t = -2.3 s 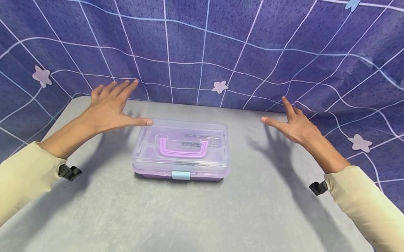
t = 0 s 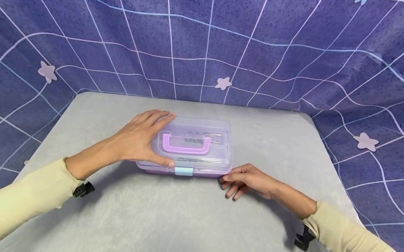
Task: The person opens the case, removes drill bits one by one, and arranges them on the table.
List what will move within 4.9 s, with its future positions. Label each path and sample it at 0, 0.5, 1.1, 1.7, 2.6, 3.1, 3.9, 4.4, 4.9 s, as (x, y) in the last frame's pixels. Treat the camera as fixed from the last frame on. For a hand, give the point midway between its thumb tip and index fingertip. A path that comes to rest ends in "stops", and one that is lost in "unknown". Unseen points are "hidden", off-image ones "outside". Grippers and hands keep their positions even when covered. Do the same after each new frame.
left hand: (170, 139) (170, 139) (170, 139) (170, 139) (170, 139) (168, 136) (149, 133) (141, 137) (142, 139)
right hand: (218, 182) (199, 185) (186, 176) (184, 174) (183, 179) (194, 186) (234, 160) (231, 146) (228, 146)

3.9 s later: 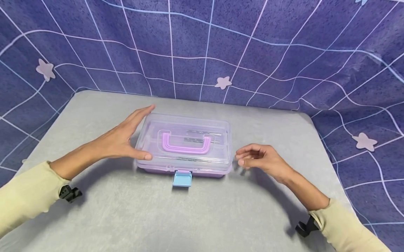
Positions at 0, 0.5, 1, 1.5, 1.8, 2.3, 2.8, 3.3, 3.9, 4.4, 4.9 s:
purple case with clear lid: (183, 146) (183, 145) (183, 145) (183, 144) (183, 143) (184, 141) (184, 140) (185, 134) (186, 130) stops
left hand: (149, 132) (141, 136) (141, 138) (141, 134) (142, 128) (146, 117) (146, 106) (146, 94) (152, 82) (153, 86) (146, 88)
right hand: (233, 159) (231, 145) (227, 145) (228, 143) (228, 138) (229, 129) (231, 120) (229, 107) (230, 99) (228, 98) (230, 102)

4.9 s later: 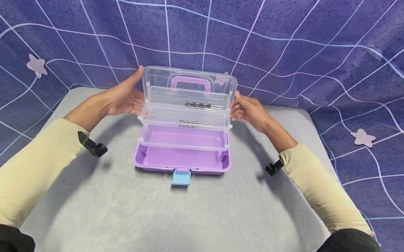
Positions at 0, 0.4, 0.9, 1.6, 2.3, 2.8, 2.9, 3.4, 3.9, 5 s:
left hand: (143, 84) (143, 89) (146, 102) (146, 109) (142, 108) (142, 111) (142, 116) (148, 137) stops
right hand: (228, 99) (227, 100) (224, 105) (221, 111) (224, 110) (228, 96) (228, 93) (220, 84) (213, 85) (212, 85)

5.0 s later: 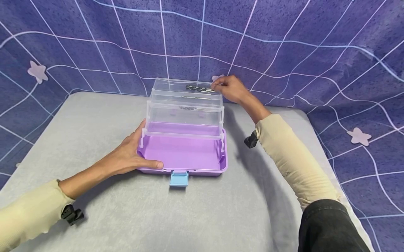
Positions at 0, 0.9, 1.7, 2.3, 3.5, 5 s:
metal twist drill bit: (202, 88) (202, 89) (203, 89) (203, 88) (225, 88) (252, 110)
right hand: (208, 87) (207, 88) (207, 91) (209, 89) (234, 91) (258, 111)

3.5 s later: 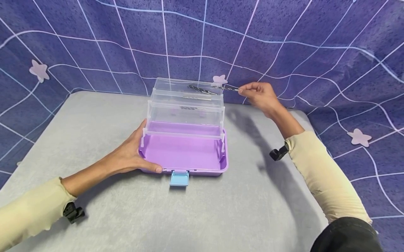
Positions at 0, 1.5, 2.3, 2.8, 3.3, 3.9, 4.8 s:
metal twist drill bit: (226, 88) (252, 111) stops
right hand: (235, 92) (258, 111) (256, 115) (256, 115) (255, 112) (240, 94) (211, 91)

